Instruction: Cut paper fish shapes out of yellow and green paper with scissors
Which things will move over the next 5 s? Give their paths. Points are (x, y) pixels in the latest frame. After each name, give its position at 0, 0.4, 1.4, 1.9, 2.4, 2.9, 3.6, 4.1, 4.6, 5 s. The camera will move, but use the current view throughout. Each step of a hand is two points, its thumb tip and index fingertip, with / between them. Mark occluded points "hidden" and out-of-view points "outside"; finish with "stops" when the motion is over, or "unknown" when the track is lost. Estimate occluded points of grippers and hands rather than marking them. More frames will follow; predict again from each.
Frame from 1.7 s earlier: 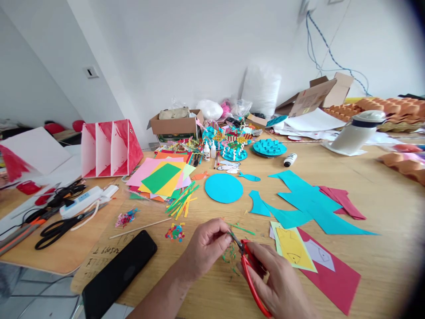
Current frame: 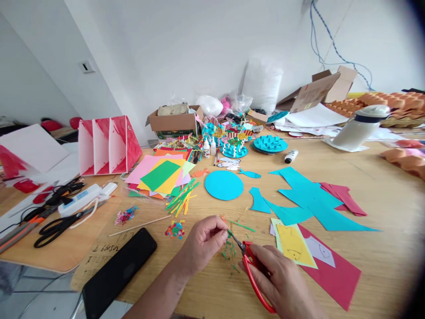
red-handled scissors: (250, 261) (251, 262) (249, 242) (254, 240) (251, 241) (251, 260) stops
small green paper piece: (228, 233) (228, 233) (234, 237) (237, 235) (236, 235) (232, 230) (231, 232) stops
left hand: (229, 233)/(226, 241) (227, 230)/(227, 237) (230, 242)/(232, 248) (237, 238)/(242, 237) (235, 238)/(236, 249) (232, 231)/(232, 241) (232, 234)/(232, 245) (231, 234)/(231, 247) (231, 234)/(230, 244) (230, 234)/(230, 243)
right hand: (245, 257)/(246, 267) (245, 258)/(248, 269) (242, 240)/(239, 235) (244, 238)/(242, 233) (244, 239)/(246, 242) (243, 256)/(250, 270) (244, 255)/(247, 268) (245, 257)/(247, 268) stops

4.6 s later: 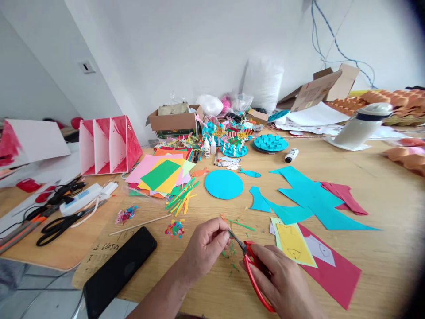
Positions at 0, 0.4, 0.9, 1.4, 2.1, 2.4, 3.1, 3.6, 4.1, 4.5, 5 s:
red-handled scissors: (251, 261) (252, 262) (254, 263) (249, 259) (250, 260) (251, 261) (258, 244) (241, 235) (256, 236) (253, 238) (252, 249)
small green paper piece: (229, 231) (228, 232) (227, 231) (227, 230) (228, 231) (227, 231) (231, 235) (233, 236) (236, 238) (237, 238) (230, 230)
right hand: (246, 257)/(248, 267) (246, 259)/(249, 269) (246, 253)/(254, 273) (241, 254)/(246, 266) (244, 255)/(248, 268) (245, 256)/(247, 267) (248, 243)/(248, 244) (240, 236)/(240, 241) (239, 236)/(243, 233) (245, 237)/(243, 237) (245, 242)/(251, 253)

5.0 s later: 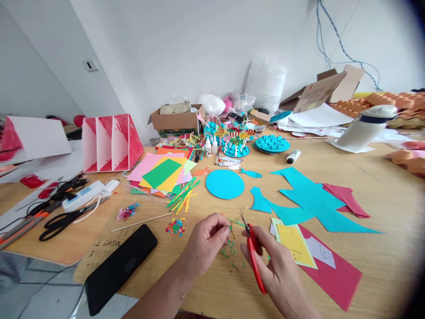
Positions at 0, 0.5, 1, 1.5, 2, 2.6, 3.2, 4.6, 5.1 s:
red-handled scissors: (252, 248) (244, 254) (244, 254) (246, 255) (246, 256) (255, 236) (244, 232) (246, 232) (244, 251)
left hand: (230, 228)/(230, 235) (230, 228)/(231, 236) (231, 230)/(230, 238) (230, 230)/(229, 238) (229, 228)/(227, 236) (228, 230)/(229, 233) (227, 233)/(233, 239) (231, 231)/(232, 236) (226, 224)/(225, 227)
right hand: (245, 241)/(251, 253) (238, 250)/(242, 259) (239, 250)/(244, 261) (240, 252)/(246, 262) (241, 252)/(245, 263) (238, 233)/(239, 228) (237, 231)/(236, 233) (238, 232)/(236, 227) (238, 245)/(243, 257)

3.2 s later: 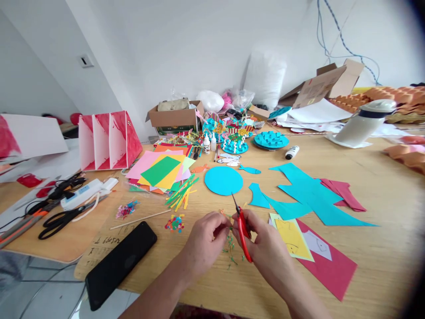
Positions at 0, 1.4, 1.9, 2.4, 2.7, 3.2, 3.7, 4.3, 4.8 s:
red-handled scissors: (242, 228) (244, 227) (242, 246) (240, 246) (241, 246) (244, 247) (245, 247) (264, 248) (281, 249)
small green paper piece: (230, 226) (231, 225) (225, 219) (225, 221) (225, 222) (226, 223) (224, 222) hidden hidden
left hand: (225, 229)/(232, 234) (230, 227)/(231, 231) (225, 219)/(223, 223) (226, 223)/(226, 227) (227, 224)/(227, 227) (227, 224)/(227, 229) (226, 222)/(226, 227) (169, 214)/(172, 220) (169, 219)/(172, 225)
right hand: (235, 226)/(234, 228) (236, 227)/(234, 223) (236, 240)/(241, 252) (236, 243)/(241, 256) (236, 243)/(242, 255) (240, 246)/(240, 248) (242, 244)/(243, 253) (259, 249)/(258, 247) unknown

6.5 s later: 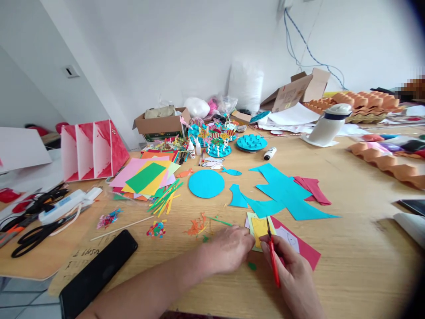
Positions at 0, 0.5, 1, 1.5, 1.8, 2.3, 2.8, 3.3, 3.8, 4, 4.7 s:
red-handled scissors: (272, 253) (257, 234) (242, 229) (234, 225) (233, 224) (232, 224) (228, 241) (227, 243) (228, 244) stops
small green paper piece: hidden (235, 229) (225, 227) (217, 224) (217, 226) (216, 224) (211, 218) (211, 221) stops
left hand: (247, 250)/(249, 253) (233, 231)/(234, 230) (219, 225)/(219, 226) (214, 225)/(213, 234) (213, 226)/(215, 234) (213, 225)/(216, 232) (210, 218)/(210, 225) (212, 223)/(212, 230) (212, 225)/(212, 231) (211, 224)/(210, 231) (209, 224)/(207, 230)
right hand: (260, 244)/(259, 246) (239, 233)/(243, 228) (225, 227)/(230, 223) (214, 226)/(221, 222) (215, 226)/(222, 219) (217, 221)/(221, 218) (222, 239)/(226, 250) (221, 241)/(226, 252) (223, 243)/(226, 249) (222, 244)/(226, 250) (224, 246)/(227, 253)

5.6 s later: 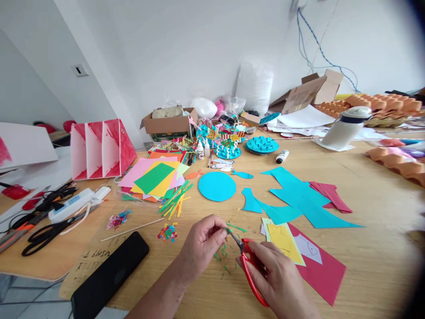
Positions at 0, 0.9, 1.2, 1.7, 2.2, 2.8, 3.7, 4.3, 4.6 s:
left hand: (227, 231)/(226, 238) (230, 236)/(230, 243) (227, 235)/(227, 241) (228, 235)/(226, 238) (231, 237)/(228, 238) (231, 240)/(227, 239) (230, 236)/(227, 240) (229, 239)/(229, 244) (228, 239)/(227, 243)
right hand: (243, 254)/(246, 263) (245, 258)/(249, 269) (245, 258)/(249, 270) (243, 258)/(247, 268) (245, 257)/(249, 268) (245, 257)/(247, 267) (244, 256)/(247, 268) (244, 258)/(247, 271) (244, 258)/(248, 272)

